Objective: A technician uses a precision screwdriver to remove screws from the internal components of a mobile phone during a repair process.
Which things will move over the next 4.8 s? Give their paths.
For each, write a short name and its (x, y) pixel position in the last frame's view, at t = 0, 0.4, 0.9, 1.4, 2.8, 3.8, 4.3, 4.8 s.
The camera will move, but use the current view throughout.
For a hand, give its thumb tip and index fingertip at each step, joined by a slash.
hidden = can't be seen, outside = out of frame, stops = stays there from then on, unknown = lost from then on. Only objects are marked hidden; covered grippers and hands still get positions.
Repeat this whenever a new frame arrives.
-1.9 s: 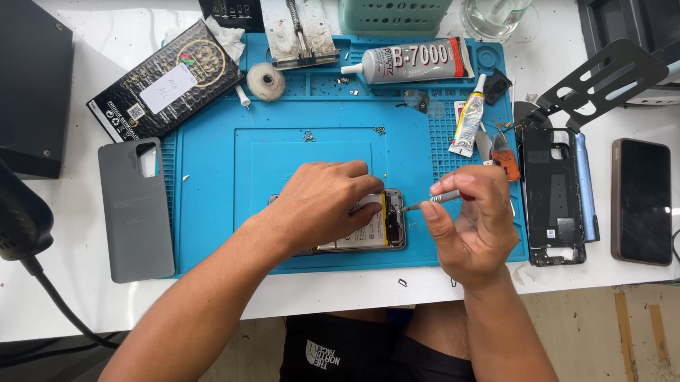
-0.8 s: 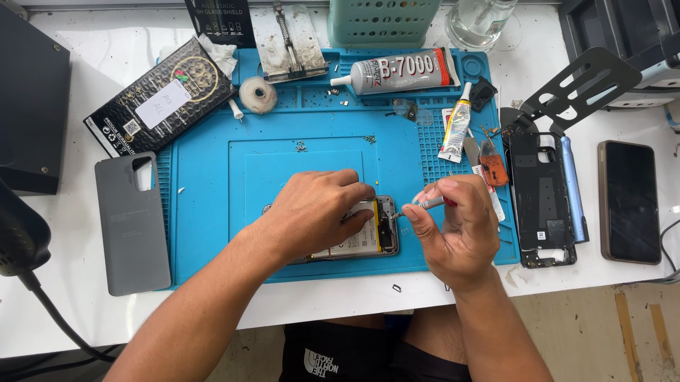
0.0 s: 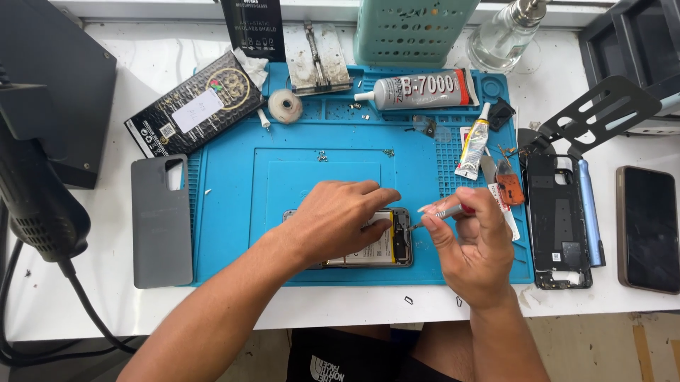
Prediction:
left hand: (385, 222)/(394, 198) (386, 220)/(396, 195) (386, 221)/(392, 205) (385, 222)/(390, 207) (392, 230)/(398, 216) (398, 241)/(401, 230) (400, 237)/(388, 236) (400, 234)/(393, 234)
right hand: (429, 220)/(459, 187) (425, 224)/(460, 189) (428, 220)/(454, 191) (430, 223)/(458, 191) (428, 227)/(451, 208) (441, 223)/(460, 202) stops

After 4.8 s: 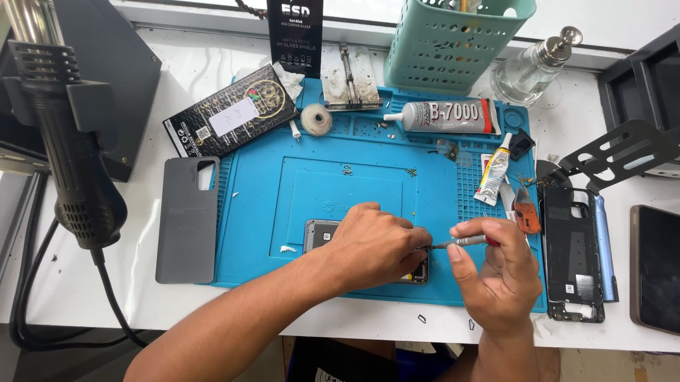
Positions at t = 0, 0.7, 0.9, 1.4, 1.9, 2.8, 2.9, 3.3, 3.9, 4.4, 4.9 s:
left hand: (420, 251)/(412, 250) (416, 250)/(413, 249) (415, 249)/(415, 248) (416, 251)/(418, 246) (417, 253)/(420, 243) (416, 253)/(421, 243) (417, 254)/(422, 244) (414, 250)/(413, 249) (425, 272)/(413, 254) (428, 278)/(416, 254) (421, 264)/(411, 258)
right hand: (455, 249)/(482, 225) (451, 249)/(484, 227) (456, 244)/(483, 226) (451, 248)/(486, 226) (449, 246)/(486, 220) (444, 247)/(488, 220) (445, 246)/(488, 220) (451, 245)/(488, 223) (465, 248)/(501, 230) (465, 254)/(502, 233) (470, 255)/(505, 231)

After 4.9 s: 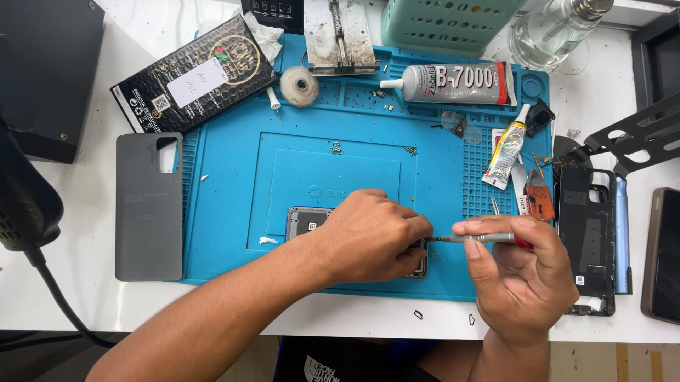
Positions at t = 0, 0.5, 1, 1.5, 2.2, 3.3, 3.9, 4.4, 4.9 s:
silver precision screwdriver with red cap: (480, 238) (482, 240) (484, 243) (504, 242) (516, 238) (512, 234) (516, 232) (514, 229) (516, 240)
left hand: (416, 250)/(405, 243) (418, 248)/(403, 245) (421, 237)/(405, 248) (421, 239)/(405, 249) (414, 237)/(410, 244) (402, 215)/(402, 229) (324, 156)/(327, 145) (324, 138)/(334, 135) (336, 137)/(346, 134)
right hand: (472, 244)/(517, 220) (472, 244)/(521, 221) (477, 248)/(523, 222) (498, 242)/(562, 218) (509, 237)/(581, 216) (504, 234)/(571, 213) (508, 231)/(574, 209) (506, 228)/(567, 205) (507, 237)/(573, 216)

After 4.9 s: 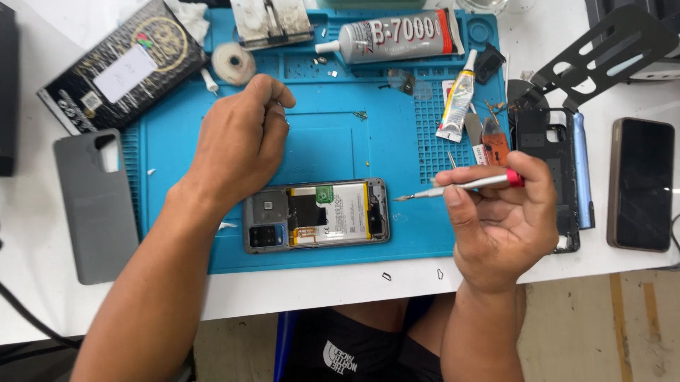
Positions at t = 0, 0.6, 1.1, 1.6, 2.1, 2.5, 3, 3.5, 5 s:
silver precision screwdriver with red cap: (461, 188) (446, 205) (438, 203) (441, 208) (431, 212) (430, 214) (426, 221) (422, 225) (426, 217)
left hand: (275, 111)/(286, 106) (367, 234)/(368, 203) (368, 232)/(364, 208) (376, 236)/(366, 207) (376, 236)/(372, 203) (379, 235)/(374, 199) (380, 235)/(368, 207) (380, 235)/(371, 206) (382, 232)/(373, 203)
right hand: (454, 187)/(512, 154) (442, 204)/(492, 171) (435, 200)/(481, 169) (436, 205)/(478, 182) (421, 220)/(460, 193) (415, 225)/(452, 200) (415, 229)/(445, 210) (408, 236)/(432, 221) (409, 225)/(451, 204)

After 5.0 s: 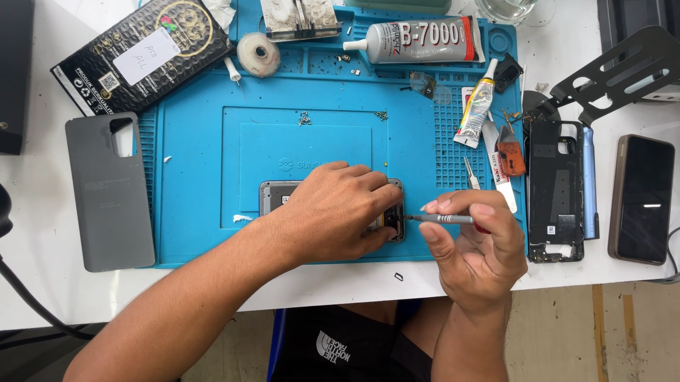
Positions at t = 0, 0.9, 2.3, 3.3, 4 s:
right hand: (429, 227)/(478, 208) (436, 221)/(474, 204) (434, 223)/(467, 208) (433, 228)/(458, 216) (432, 229)/(481, 206)

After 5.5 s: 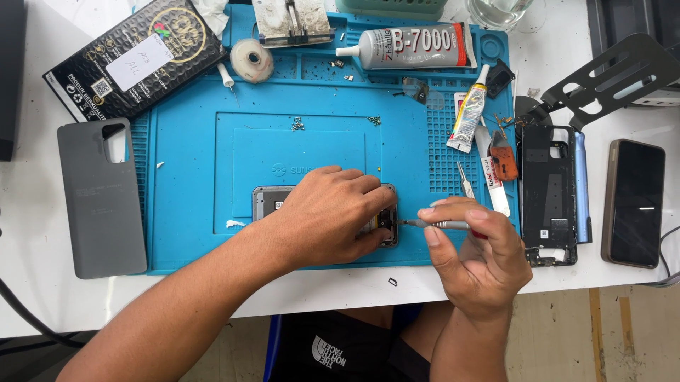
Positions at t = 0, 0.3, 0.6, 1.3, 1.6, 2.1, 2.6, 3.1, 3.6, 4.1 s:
right hand: (432, 230)/(469, 213) (428, 233)/(469, 215) (421, 233)/(464, 221) (426, 238)/(463, 222) (454, 238)/(473, 226) (462, 232)/(478, 215) (438, 228)/(476, 216) (433, 229)/(477, 211) (436, 226)/(481, 209) (435, 226)/(481, 205)

